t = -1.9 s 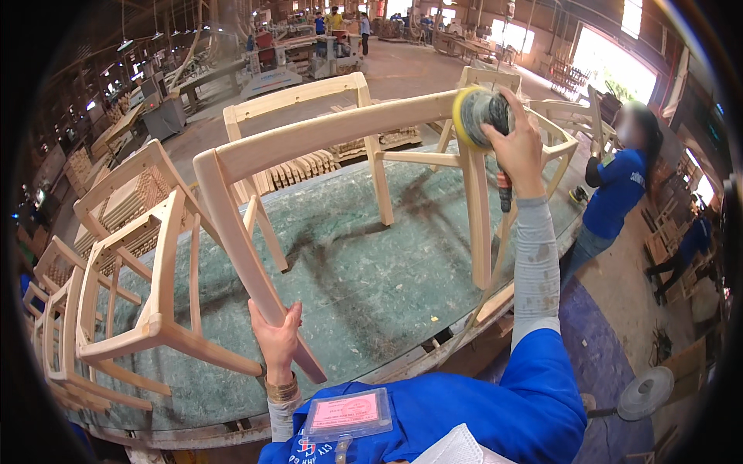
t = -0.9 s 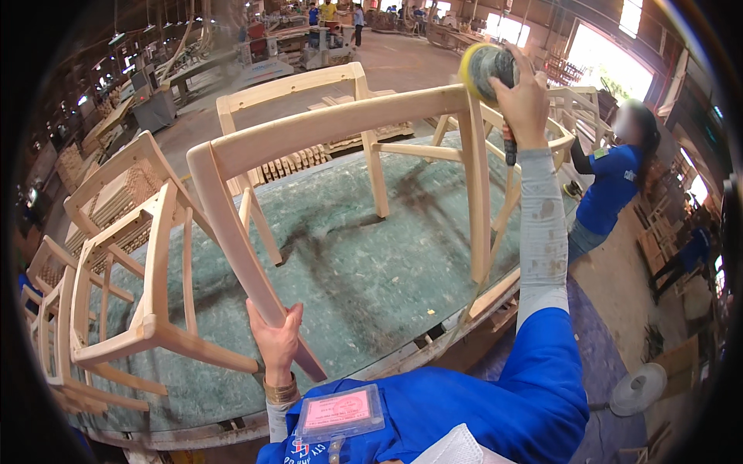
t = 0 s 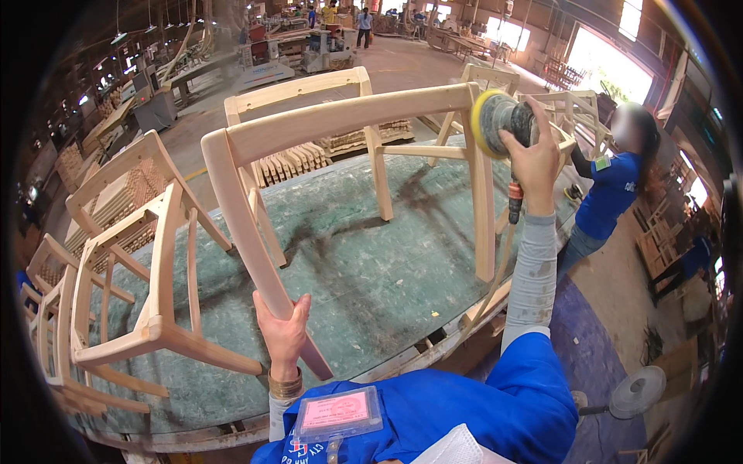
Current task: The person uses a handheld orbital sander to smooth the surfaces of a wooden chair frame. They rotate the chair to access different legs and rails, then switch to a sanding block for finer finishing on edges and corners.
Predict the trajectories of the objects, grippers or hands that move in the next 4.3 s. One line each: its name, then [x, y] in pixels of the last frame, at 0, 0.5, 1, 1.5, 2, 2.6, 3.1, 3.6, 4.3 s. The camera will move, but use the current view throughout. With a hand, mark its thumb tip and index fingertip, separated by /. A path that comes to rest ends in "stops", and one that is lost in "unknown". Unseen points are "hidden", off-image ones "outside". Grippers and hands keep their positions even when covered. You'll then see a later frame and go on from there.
wooden chair frame: [345, 182] [349, 183] [350, 184] [356, 185] [355, 173] [351, 156] [341, 161] [343, 184] [361, 211]
orbital sander with yellow pad: [502, 124] [447, 119] [449, 122] [449, 164] [402, 251] [362, 334] [366, 328] stops
left hand: [306, 294]/[281, 294] [305, 294]/[281, 293] [307, 302]/[281, 299] [307, 306]/[282, 301] [292, 295]/[267, 281] [267, 238]/[254, 237] [272, 239]/[257, 242] [232, 259]/[224, 252] [281, 238]/[293, 223]
right hand: [507, 133]/[529, 98] [450, 129]/[475, 85] [456, 127]/[479, 81] [454, 186]/[484, 137] [407, 266]/[418, 223] [361, 332]/[349, 314] [381, 300]/[387, 276] [466, 242]/[484, 230] outside

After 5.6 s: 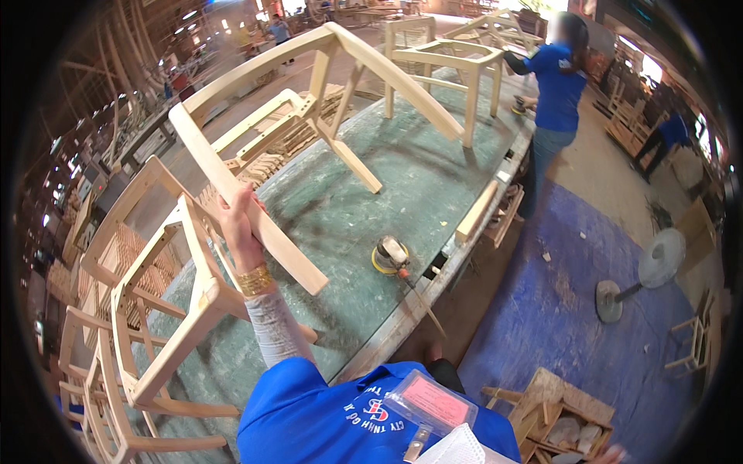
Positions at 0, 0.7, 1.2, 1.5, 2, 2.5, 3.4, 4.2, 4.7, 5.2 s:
wooden chair frame: [296, 139] [306, 126] [306, 124] [305, 126] [306, 126] [305, 127] [303, 121] [335, 148] [356, 157] [297, 146]
small white glue bottle: hidden [411, 35] [397, 24] [395, 24] [396, 23] [395, 22] [435, 30] outside hidden hidden
left hand: [248, 184]/[238, 186] [276, 237]/[257, 233] [286, 246]/[265, 242] [291, 251]/[262, 241] [291, 251]/[266, 245] [291, 252]/[263, 244] [275, 231]/[257, 228] [276, 163]/[286, 154] [350, 154]/[353, 148] [242, 174]/[243, 167]
right hand: [624, 423]/[627, 421] [419, 30]/[416, 37] [399, 18]/[398, 28] [397, 17]/[401, 29] [397, 17]/[402, 29] [395, 16]/[400, 27] [438, 31]/[433, 33] outside outside outside

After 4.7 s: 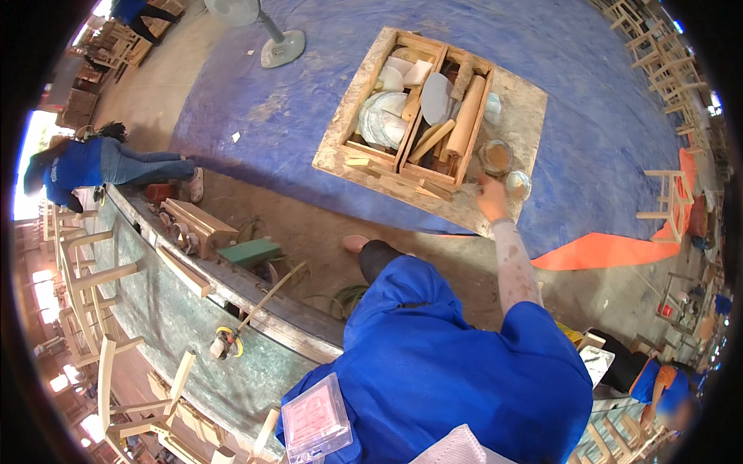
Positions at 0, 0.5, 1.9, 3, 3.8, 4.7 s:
wooden chair frame: [163, 418] [178, 457] [165, 456] [164, 457] [168, 462] [178, 429]
left hand: [162, 425]/[159, 419] outside outside outside outside outside
right hand: [475, 187]/[477, 177] [431, 118]/[429, 111] [95, 416]/[96, 423] [94, 423]/[96, 422] [93, 425]/[102, 425] [584, 147]/[584, 147]

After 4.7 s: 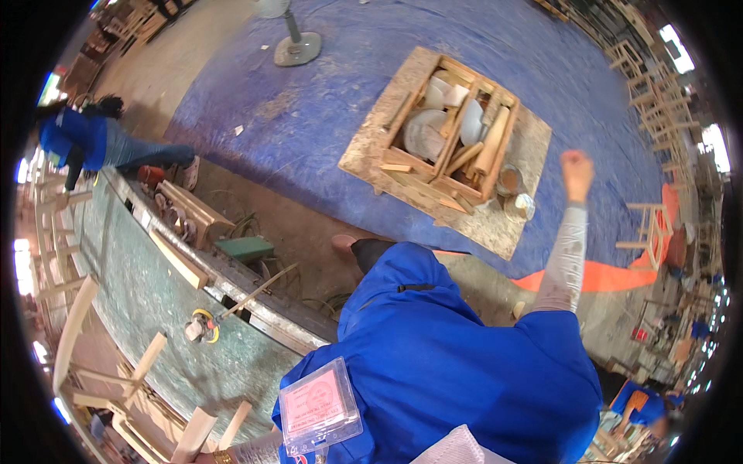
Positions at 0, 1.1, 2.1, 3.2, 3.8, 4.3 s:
wooden chair frame: [134, 400] [139, 441] [116, 416] stops
left hand: [169, 461]/[156, 453] [166, 448]/[175, 459] [183, 436]/[192, 448] [183, 430]/[193, 444] [183, 431]/[192, 447] [180, 437]/[190, 447]
right hand: [565, 153]/[565, 153] [227, 32]/[227, 29] unknown

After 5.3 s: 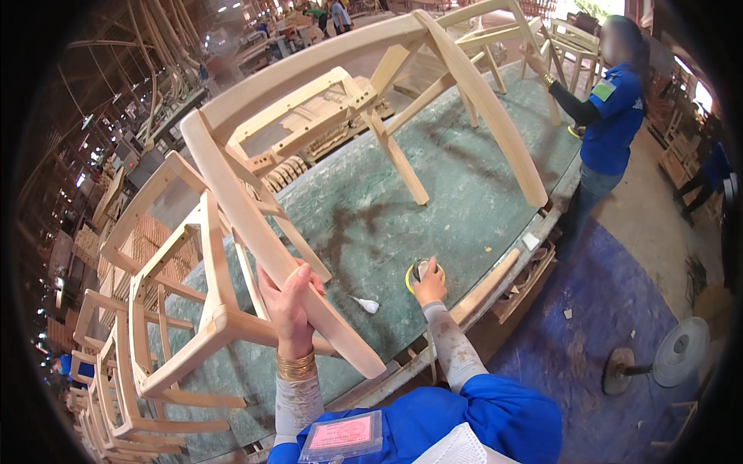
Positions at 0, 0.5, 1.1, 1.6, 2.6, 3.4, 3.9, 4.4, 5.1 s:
wooden chair frame: [348, 151] [350, 161] [372, 161] [365, 159] [367, 160] [364, 163] stops
orbital sander with yellow pad: [424, 276] [461, 243] [485, 37] [496, 53] [502, 16] [486, 21] [501, 45] [502, 48] [488, 17]
left hand: [305, 268]/[284, 250] [322, 274]/[297, 261] [340, 317]/[306, 295] [349, 321]/[313, 296] [350, 322]/[313, 297] [353, 325]/[324, 307] [349, 322]/[318, 302] [348, 319]/[310, 293] [355, 326]/[321, 303]
right hand: [420, 282]/[434, 258] [475, 248]/[488, 201] [494, 49]/[493, 9] [505, 62]/[505, 21] [503, 17]/outside [492, 13]/outside [510, 48]/[508, 9] [507, 45]/[504, 6] [493, 12]/outside

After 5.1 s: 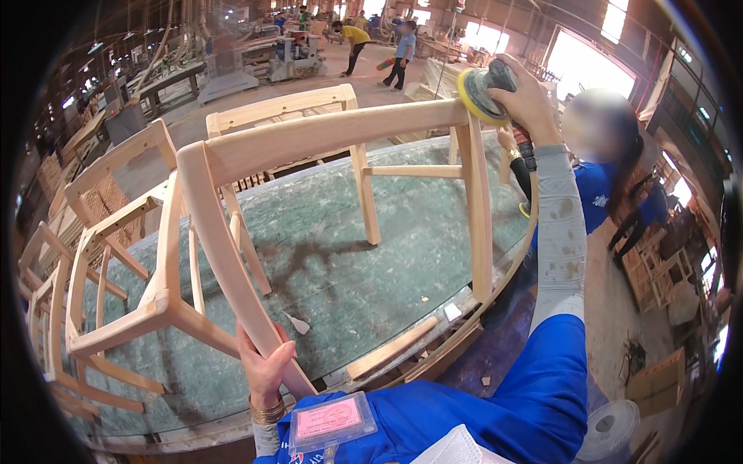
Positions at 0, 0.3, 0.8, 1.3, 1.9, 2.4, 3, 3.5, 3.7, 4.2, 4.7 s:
wooden chair frame: [331, 197] [332, 197] [310, 198] [308, 218] [349, 228] [414, 282] [267, 267] [287, 212] [290, 228] [328, 217] [336, 209]
orbital sander with yellow pad: [488, 93] [492, 97] [429, 265] [332, 300] stops
gray hand-sanding pad: hidden hidden hidden hidden hidden hidden hidden outside [506, 416] [470, 132] [480, 128]
left hand: [290, 342]/[262, 313] [290, 340]/[259, 309] [277, 317]/[248, 287] [231, 292]/[236, 277] [246, 253]/[257, 231] [361, 297]/[371, 279] [311, 239]/[322, 225] [281, 252]/[265, 224] [290, 297]/[268, 261] [290, 357]/[263, 326] [297, 360]/[270, 325]
right hand: [494, 89]/[501, 55] [496, 95]/[508, 64] [432, 274]/[442, 232] [322, 299]/[327, 277] [365, 438]/[367, 433] unknown

